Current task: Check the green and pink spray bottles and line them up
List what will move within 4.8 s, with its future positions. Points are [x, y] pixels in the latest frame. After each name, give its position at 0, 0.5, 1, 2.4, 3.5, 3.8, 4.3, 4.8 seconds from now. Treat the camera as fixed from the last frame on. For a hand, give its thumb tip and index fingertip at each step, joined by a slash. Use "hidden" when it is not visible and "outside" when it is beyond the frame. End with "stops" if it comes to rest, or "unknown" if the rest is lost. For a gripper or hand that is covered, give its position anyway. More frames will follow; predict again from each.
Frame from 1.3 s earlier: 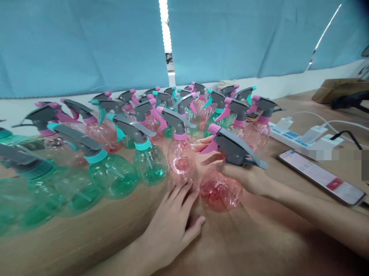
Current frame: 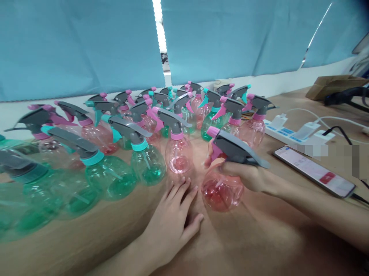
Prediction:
pink spray bottle: [225, 176] [234, 180] [241, 178] [207, 132] [174, 146] stops
pink spray bottle: [233, 126] [233, 126] [233, 126] [233, 126] [238, 134] [254, 156] [223, 194] [186, 218]
left hand: [200, 215]/[199, 188] [199, 212]/[197, 187] [201, 209]/[198, 187] [200, 207]/[199, 185] [225, 191]/[231, 179] [236, 190]/[227, 165] [230, 224]/[214, 177] [200, 252]/[185, 190]
right hand: [219, 167]/[216, 164] [209, 169]/[214, 169] [226, 191]/[229, 162] [198, 148]/[209, 127] [231, 136]/[240, 134] [244, 159]/[248, 149] [209, 209]/[218, 178] [154, 228]/[143, 185]

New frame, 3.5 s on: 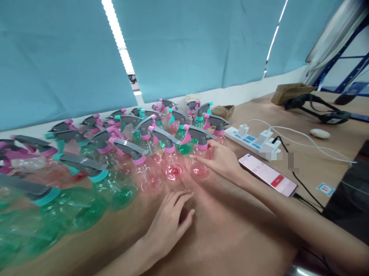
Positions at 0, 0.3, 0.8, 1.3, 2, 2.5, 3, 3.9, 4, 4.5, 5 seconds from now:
pink spray bottle: [201, 153] [209, 176] [178, 219] [134, 253] [147, 234] [153, 223] [157, 222] [153, 216] [153, 216] [155, 215] [152, 217]
left hand: [189, 210]/[195, 197] [199, 208]/[191, 184] [188, 245]/[173, 201] outside/[146, 218] outside/[152, 213] [160, 256]/[155, 216] [158, 255]/[156, 218] [157, 251]/[157, 223] stops
right hand: [194, 157]/[205, 152] [199, 181]/[207, 168] [159, 239]/[176, 203] outside/[86, 231] [120, 233]/[131, 232] [142, 208]/[143, 205] [151, 201]/[146, 205] [143, 201]/[152, 201] [144, 200]/[150, 199] [147, 198]/[157, 200] [143, 198]/[148, 199]

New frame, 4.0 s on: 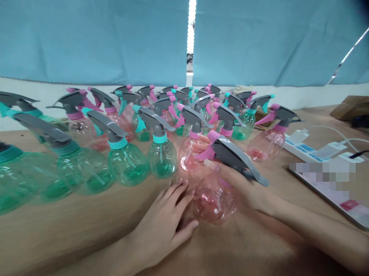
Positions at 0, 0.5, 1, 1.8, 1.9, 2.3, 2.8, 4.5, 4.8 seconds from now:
pink spray bottle: [220, 184] [219, 184] [221, 184] [224, 184] [224, 182] [223, 181] [223, 182] [227, 183] [225, 181]
right hand: [209, 166]/[212, 167] [210, 165]/[218, 171] [210, 163]/[211, 166] [212, 164]/[226, 173] [212, 164]/[227, 172] [209, 164]/[220, 170] [211, 165]/[215, 170] [219, 165]/[217, 173] [216, 167]/[221, 173]

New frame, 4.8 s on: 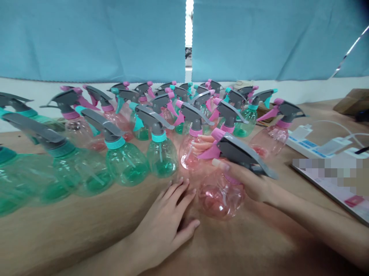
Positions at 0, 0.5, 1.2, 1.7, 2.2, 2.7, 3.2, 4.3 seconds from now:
right hand: [217, 166]/[222, 171] [214, 166]/[214, 168] [219, 166]/[216, 167] [220, 163]/[222, 170] [220, 167]/[221, 170] [217, 169]/[217, 174] [213, 170]/[210, 173] [215, 167]/[212, 169]

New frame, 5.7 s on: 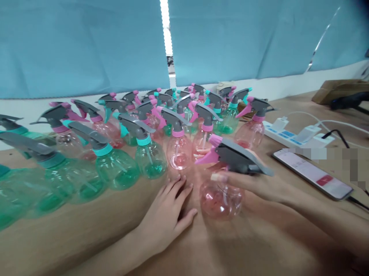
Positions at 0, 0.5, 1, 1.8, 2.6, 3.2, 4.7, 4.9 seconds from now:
pink spray bottle: [225, 183] [233, 172] [228, 138] [218, 135] stops
left hand: [194, 210]/[193, 187] [217, 199]/[213, 180] [232, 195]/[228, 176] [237, 190]/[231, 172] [240, 186]/[236, 171] [243, 192]/[234, 165] [193, 234]/[182, 190] [190, 229]/[184, 197]
right hand: [211, 176]/[220, 179] [244, 177]/[249, 173] [235, 133]/[242, 132] [226, 128]/[230, 119] [248, 131]/[248, 124] unknown

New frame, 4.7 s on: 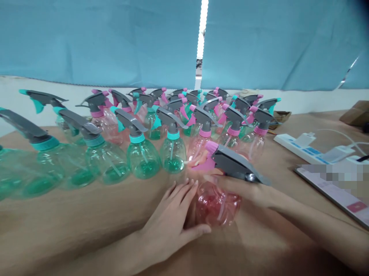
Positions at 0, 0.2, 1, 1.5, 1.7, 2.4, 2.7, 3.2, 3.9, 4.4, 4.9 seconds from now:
pink spray bottle: hidden hidden [225, 187] [227, 187] [225, 182] [224, 182] [223, 180] [223, 181] [223, 182] [225, 182] [227, 178]
left hand: [212, 231]/[202, 186] [208, 226]/[202, 194] [206, 224]/[202, 192] [199, 219]/[199, 189] [195, 209]/[195, 183] stops

